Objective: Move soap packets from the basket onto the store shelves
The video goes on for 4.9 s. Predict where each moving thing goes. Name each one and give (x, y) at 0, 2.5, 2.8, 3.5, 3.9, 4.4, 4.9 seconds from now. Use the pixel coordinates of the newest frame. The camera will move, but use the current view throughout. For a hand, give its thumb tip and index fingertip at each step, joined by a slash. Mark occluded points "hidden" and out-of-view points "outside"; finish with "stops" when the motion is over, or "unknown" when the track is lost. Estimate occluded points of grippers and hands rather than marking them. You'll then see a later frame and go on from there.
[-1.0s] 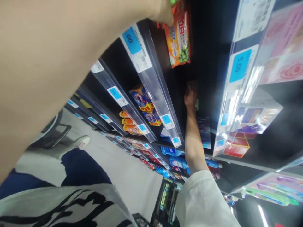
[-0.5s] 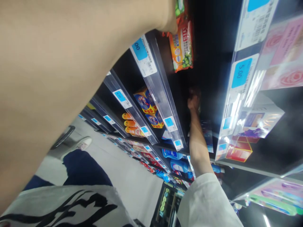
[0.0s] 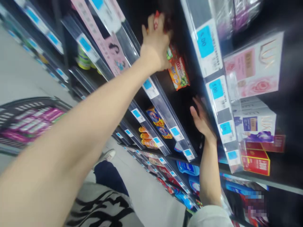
orange soap packet: (162, 33) hidden hidden hidden (158, 48) stops
green soap packet: hidden (84, 129) (84, 128) (80, 128) (48, 142) (38, 197) (123, 206)
left hand: (174, 68)/(170, 31) (47, 195)/(35, 185) (47, 186)/(34, 184) (34, 195)/(28, 189) (1, 186)/(14, 185) (41, 187)/(52, 168) (122, 203)/(120, 185)
right hand: (190, 111)/(190, 98) (75, 141)/(80, 141) (81, 132)/(85, 133) (81, 133)/(83, 134) (65, 144)/(57, 147) unknown

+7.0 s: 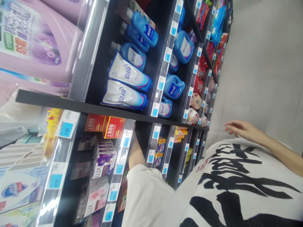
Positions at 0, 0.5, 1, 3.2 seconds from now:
right hand: (224, 125)/(225, 127) (226, 121)/(224, 123) (229, 125)/(228, 127) (215, 171)/(214, 168)

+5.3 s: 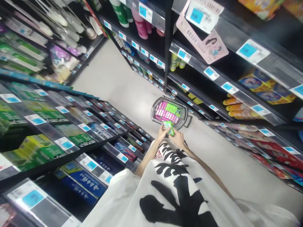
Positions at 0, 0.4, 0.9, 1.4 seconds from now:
green soap packet: (169, 128) (160, 131) (176, 135) (214, 153)
left hand: (170, 127)/(165, 123) (157, 133)/(157, 126) (171, 138)/(174, 125) (210, 140)/(208, 142)
right hand: (169, 135)/(170, 130) (163, 139)/(165, 128) (177, 145)/(188, 134) (214, 164)/(228, 157)

